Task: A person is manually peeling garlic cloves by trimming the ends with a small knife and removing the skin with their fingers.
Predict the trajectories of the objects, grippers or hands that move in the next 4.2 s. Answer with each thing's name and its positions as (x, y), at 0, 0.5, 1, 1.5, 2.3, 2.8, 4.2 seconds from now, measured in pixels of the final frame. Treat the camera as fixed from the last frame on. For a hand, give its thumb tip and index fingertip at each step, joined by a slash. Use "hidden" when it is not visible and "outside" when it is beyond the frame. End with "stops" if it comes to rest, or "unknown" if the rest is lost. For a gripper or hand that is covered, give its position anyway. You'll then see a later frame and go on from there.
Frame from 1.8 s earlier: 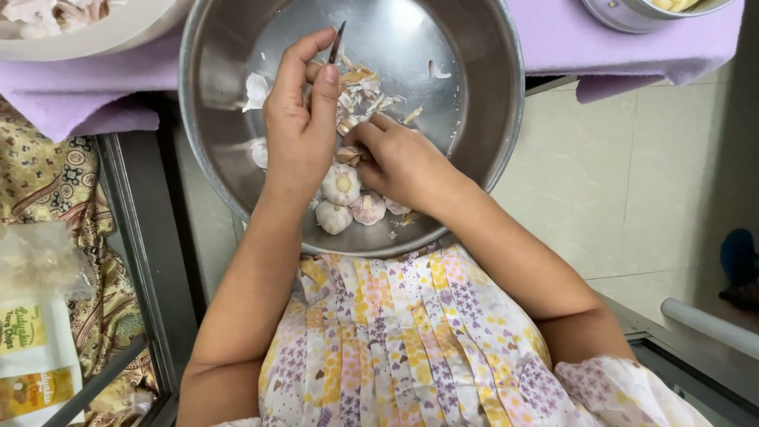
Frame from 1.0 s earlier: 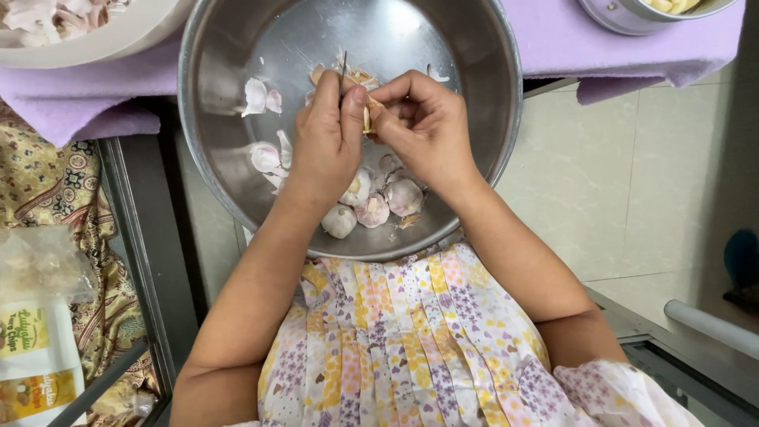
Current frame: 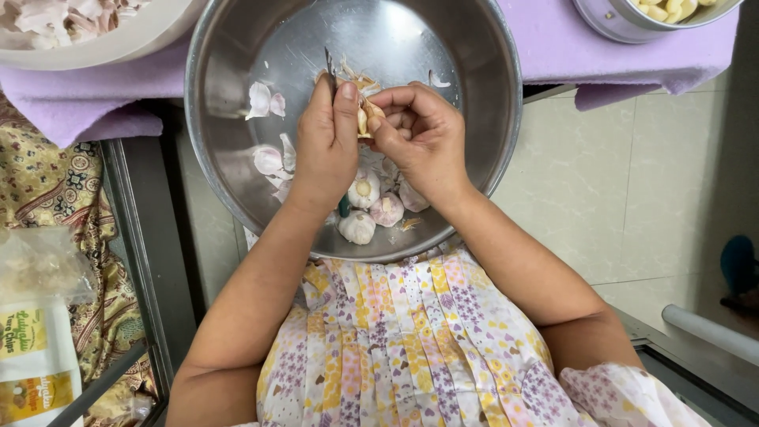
small green-handled knife: (336, 119) (338, 117) (327, 118) (325, 115) (325, 118) (329, 123) (363, 125)
small garlic clove: (365, 120) (368, 126) (367, 111) (371, 96) (362, 105) (376, 94) (410, 84)
plump tan garlic clove: hidden hidden (346, 106) hidden hidden (357, 155) hidden
left hand: (347, 87)/(349, 111) (356, 86)/(355, 108) (328, 72)/(348, 94) (345, 75)/(356, 79) (340, 75)/(345, 81) (369, 93)/(369, 90) (385, 112)/(404, 77)
right hand: (369, 116)/(371, 108) (367, 106)/(379, 107) (383, 103)/(387, 97) (378, 104)/(380, 81) (365, 118)/(369, 92) (380, 99)/(379, 80) (412, 93)/(411, 70)

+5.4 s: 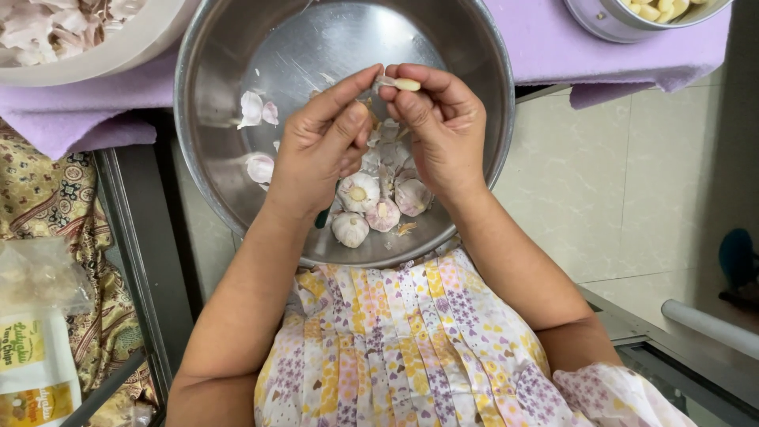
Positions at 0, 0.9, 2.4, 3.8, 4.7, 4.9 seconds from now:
small garlic clove: (406, 84) (400, 86) (396, 87) (396, 84) (422, 68) (421, 68)
left hand: (362, 110)/(374, 70) (380, 120)/(395, 87) (371, 115)/(387, 81) (373, 115)/(388, 80) (363, 118)/(378, 79) (360, 109)/(364, 65)
right hand: (402, 97)/(404, 73) (401, 98)/(403, 67) (400, 92)/(394, 62) (392, 98)/(394, 67) (428, 71)/(424, 56) (430, 73)/(426, 52)

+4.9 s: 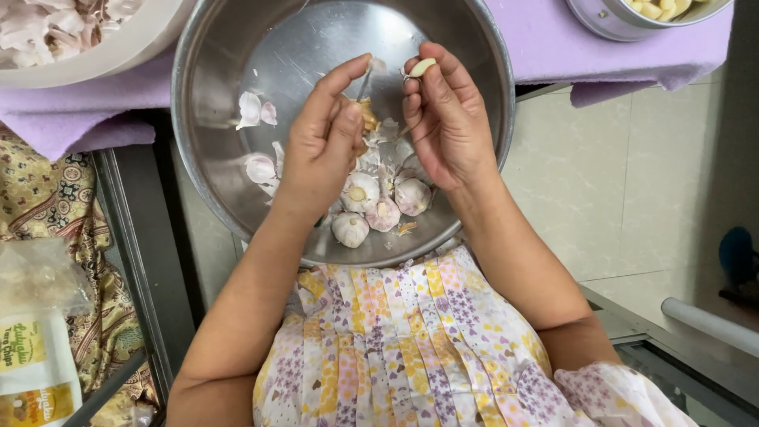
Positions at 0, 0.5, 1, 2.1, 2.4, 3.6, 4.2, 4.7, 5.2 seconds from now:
small green-handled knife: (345, 133) (353, 135) (348, 136) (322, 111) (310, 118) (312, 117) (326, 131) (328, 137) (333, 140)
small garlic clove: (421, 68) (405, 82) (402, 85) hidden hidden hidden hidden hidden hidden
brown-skinned garlic clove cluster: hidden hidden hidden (354, 145) (354, 145) (362, 158) (373, 106) (356, 100) (364, 95)
left hand: (359, 109)/(364, 64) (379, 120)/(392, 78) (372, 116)/(394, 83) (329, 89)/(330, 46) (308, 84)/(303, 37) (319, 87)/(305, 42) (364, 114)/(357, 94) (360, 115)/(348, 99) (362, 122)/(356, 96)
right hand: (429, 72)/(425, 51) (411, 85)/(406, 65) (411, 90)/(403, 64) outside/(537, 8) (357, 126)/(342, 117) (370, 159)/(369, 145) (377, 100)/(367, 101) (360, 107)/(357, 93) (365, 98)/(366, 93)

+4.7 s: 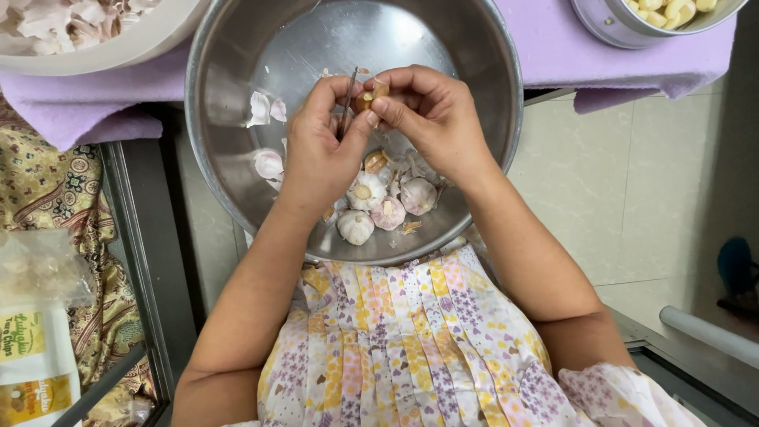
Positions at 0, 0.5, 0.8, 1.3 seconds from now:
left hand: (373, 112)/(362, 97) (375, 119)/(370, 93) (364, 121)/(364, 84) (353, 121)/(362, 91)

